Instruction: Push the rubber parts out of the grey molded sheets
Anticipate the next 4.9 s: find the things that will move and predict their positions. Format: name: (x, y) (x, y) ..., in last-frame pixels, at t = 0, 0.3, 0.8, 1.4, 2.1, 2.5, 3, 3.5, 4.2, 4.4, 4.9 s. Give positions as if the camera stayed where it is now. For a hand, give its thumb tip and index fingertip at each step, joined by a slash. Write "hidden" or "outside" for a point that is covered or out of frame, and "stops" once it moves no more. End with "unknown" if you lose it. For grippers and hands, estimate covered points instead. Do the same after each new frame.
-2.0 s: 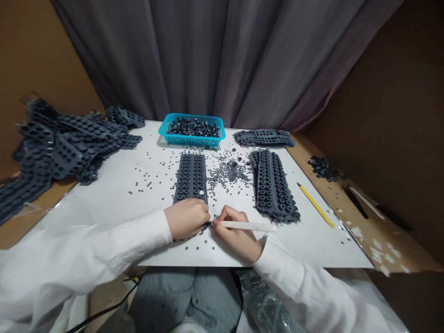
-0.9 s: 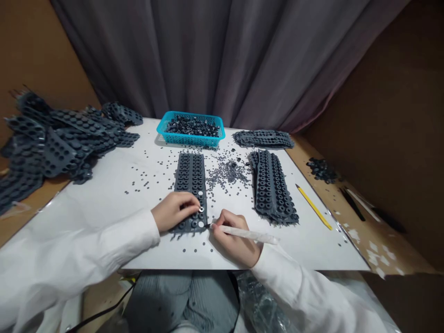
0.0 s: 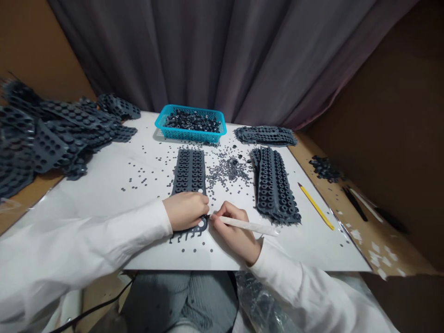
white pointed stick tool: (243, 225) (244, 224) (244, 212) (242, 215) (242, 208) (242, 209) (241, 202) (241, 203) (240, 192) (242, 190) (235, 189)
left hand: (201, 216)/(202, 218) (204, 215)/(200, 220) (189, 189)/(193, 186) (205, 204)/(202, 208) (202, 206)/(204, 204) (200, 183)/(199, 185) (203, 189)/(208, 189) (205, 186)/(204, 190) unknown
right hand: (215, 216)/(220, 223) (215, 216)/(219, 222) (216, 207)/(221, 212) (215, 210)/(220, 214) (215, 202)/(219, 207) (215, 203)/(220, 208) (215, 197)/(219, 201) (216, 198)/(221, 202) (215, 184)/(220, 188) stops

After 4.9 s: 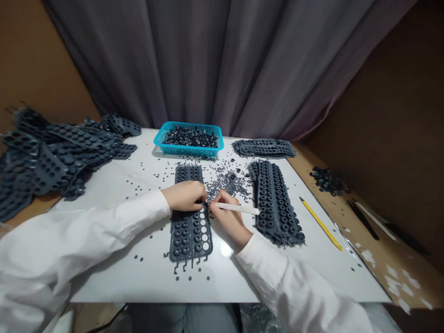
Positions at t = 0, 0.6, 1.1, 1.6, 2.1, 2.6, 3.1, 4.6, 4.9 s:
white pointed stick tool: (233, 207) (235, 200) (233, 201) (232, 195) (230, 195) (229, 188) (228, 191) (235, 198) (232, 201)
grey molded rubber sheet: (190, 209) (193, 208) (192, 207) (194, 206) (194, 205) (194, 206) (194, 205) (185, 228) (187, 229)
left hand: (201, 205)/(203, 206) (188, 173)/(188, 173) (204, 198)/(202, 198) (197, 176)/(198, 177) (204, 187)/(202, 187) (199, 179)/(203, 179) (203, 179)/(202, 178) (200, 197)/(205, 195) (201, 198)/(204, 197)
right hand: (212, 203)/(216, 207) (214, 196)/(217, 200) (213, 198)/(216, 202) (214, 192)/(216, 194) (213, 193)/(215, 195) (212, 186)/(215, 188) (213, 188)/(214, 191) (218, 193)/(214, 195) (216, 196)/(212, 199)

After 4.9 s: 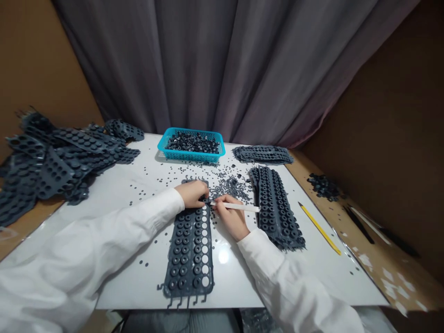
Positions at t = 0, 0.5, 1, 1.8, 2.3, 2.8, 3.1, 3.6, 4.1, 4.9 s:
white pointed stick tool: (234, 206) (233, 208) (236, 208) (238, 205) (231, 201) (231, 204) (235, 200) (232, 194) (231, 196) (229, 190)
teal plastic basket of rubber parts: (192, 145) (192, 145) (191, 144) (178, 153) (170, 159) stops
left hand: (204, 203)/(206, 202) (195, 173)/(194, 177) (201, 124)/(199, 124) (168, 168)/(168, 168) (204, 197)/(206, 194) (207, 194)/(205, 195) (199, 177)/(199, 179) (204, 191)/(209, 190) (206, 185)/(206, 187) (206, 186)/(208, 185)
right hand: (219, 201)/(215, 204) (219, 202)/(215, 206) (220, 198)/(216, 204) (221, 197)/(216, 202) (219, 194)/(215, 200) (218, 197)/(215, 203) (221, 192)/(216, 197) (219, 188)/(215, 193) (218, 190)/(215, 195) (218, 183)/(214, 190)

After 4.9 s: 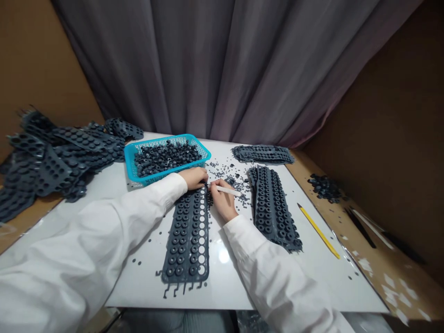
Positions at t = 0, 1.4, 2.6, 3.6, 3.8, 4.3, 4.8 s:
left hand: (203, 185)/(205, 185) (207, 170)/(207, 169) (201, 180)/(204, 180) (198, 181)/(204, 181) (199, 182)/(204, 184) (201, 180)/(202, 181) (202, 177)/(204, 178)

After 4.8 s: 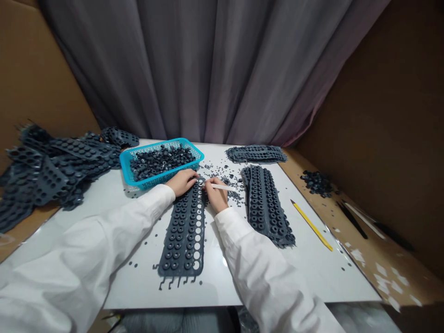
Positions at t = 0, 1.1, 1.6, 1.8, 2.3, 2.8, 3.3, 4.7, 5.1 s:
white pointed stick tool: (219, 187) (236, 297) (233, 297) (233, 295) (234, 279) (232, 282) (231, 270) stops
left hand: (196, 180)/(199, 181) (187, 269)/(191, 263) (192, 263)/(187, 270) (189, 261)/(189, 265) (184, 238)/(185, 235) (192, 251)/(190, 255) (187, 242)/(193, 239) (185, 224)/(191, 220) (183, 208)/(189, 214)
right hand: (208, 182)/(205, 187) (204, 278)/(202, 282) (204, 277)/(201, 286) (204, 277)/(202, 286) (204, 263)/(203, 268) (204, 264)/(202, 271) (204, 253)/(202, 257) (206, 250)/(204, 252) (206, 251)/(204, 252)

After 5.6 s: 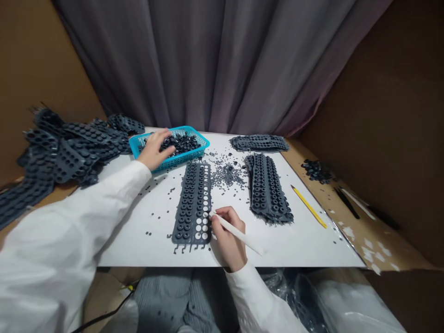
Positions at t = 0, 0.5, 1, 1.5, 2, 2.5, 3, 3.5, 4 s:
white pointed stick tool: (235, 231) (233, 233) (232, 233) (229, 230) (229, 231) (264, 228) (233, 202) stops
left hand: (177, 151)/(176, 140) (200, 217)/(204, 214) (196, 188)/(196, 189) (201, 210)/(206, 208) (203, 207)/(203, 208) (193, 200)/(198, 201) (201, 207)/(200, 209) stops
right hand: (215, 216)/(215, 218) (212, 217)/(215, 225) (213, 219)/(215, 225) (211, 213)/(212, 220) (212, 215)/(212, 221) (230, 218)/(228, 207) (205, 206)/(207, 207) stops

